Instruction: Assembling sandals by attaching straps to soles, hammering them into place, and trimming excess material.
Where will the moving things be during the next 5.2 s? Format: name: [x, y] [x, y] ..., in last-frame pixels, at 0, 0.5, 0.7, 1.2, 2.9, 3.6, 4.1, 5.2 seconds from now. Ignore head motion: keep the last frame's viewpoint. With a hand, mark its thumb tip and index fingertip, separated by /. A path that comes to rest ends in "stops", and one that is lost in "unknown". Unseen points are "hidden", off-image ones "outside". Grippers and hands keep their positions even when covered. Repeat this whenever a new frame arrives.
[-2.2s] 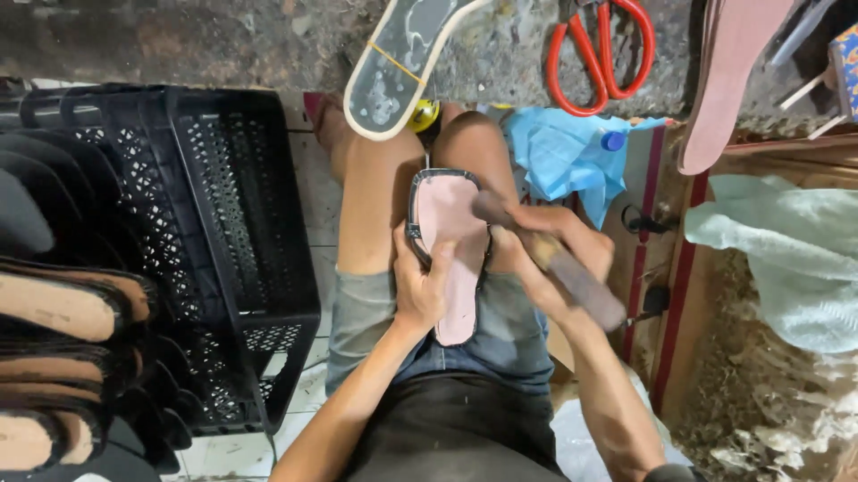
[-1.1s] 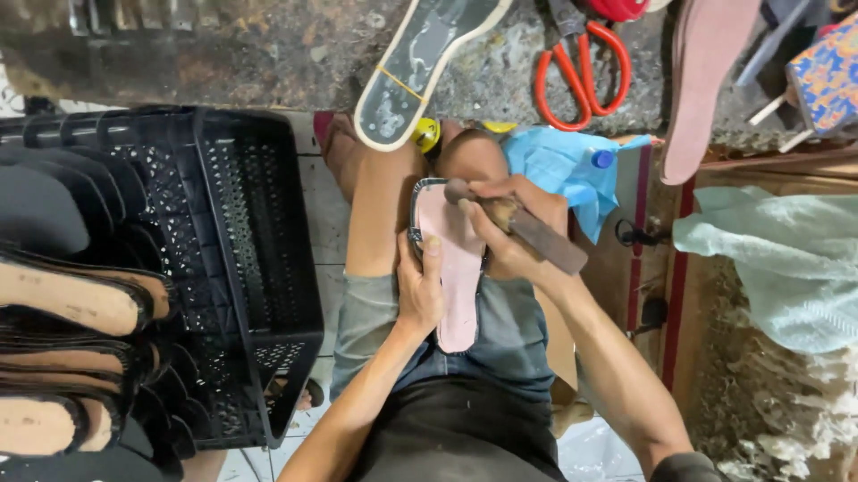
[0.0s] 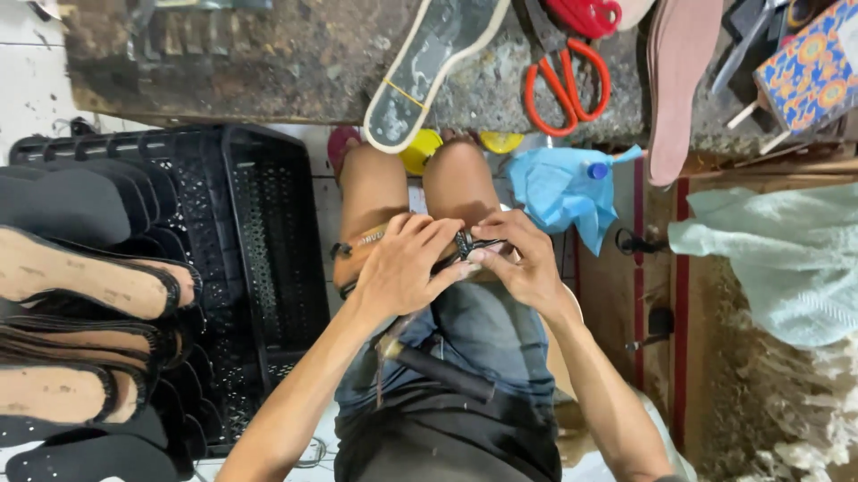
black strappy sandal with pink underside: [459, 250] [423, 264] [396, 285] [421, 280] [134, 265] [372, 258] [410, 210] [432, 198]
wooden shoe last: [367, 252] [416, 271] [439, 280] [457, 268] [407, 262] [347, 270] stops
left hand: [467, 268]/[460, 224] [399, 251]/[424, 218] [336, 269]/[375, 224] [430, 363]/[422, 360] [198, 308]/[155, 266] [384, 331]/[375, 351] [410, 317]/[398, 333] [399, 288]/[407, 269]
right hand: [470, 254]/[471, 230] [504, 291]/[483, 239] [445, 325]/[446, 301] [471, 310]/[479, 291] [444, 312]/[447, 259] [412, 335]/[415, 327] [433, 304]/[430, 288] unknown

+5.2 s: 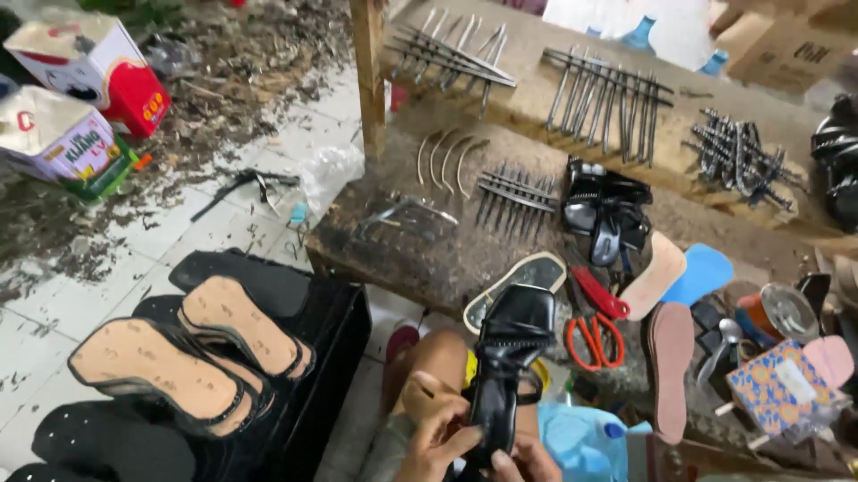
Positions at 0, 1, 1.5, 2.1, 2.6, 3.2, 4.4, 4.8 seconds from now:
black strappy sandal with pink underside: [507, 368] [485, 393] [494, 399] [494, 408] [484, 442] [468, 435] [452, 429] [458, 437]
left hand: [466, 426]/[468, 422] [440, 370]/[440, 407] [429, 382]/[420, 382] [463, 412]/[512, 409] [464, 403]/[506, 412] [449, 391]/[484, 400] [421, 393]/[448, 379] [427, 393]/[439, 375]

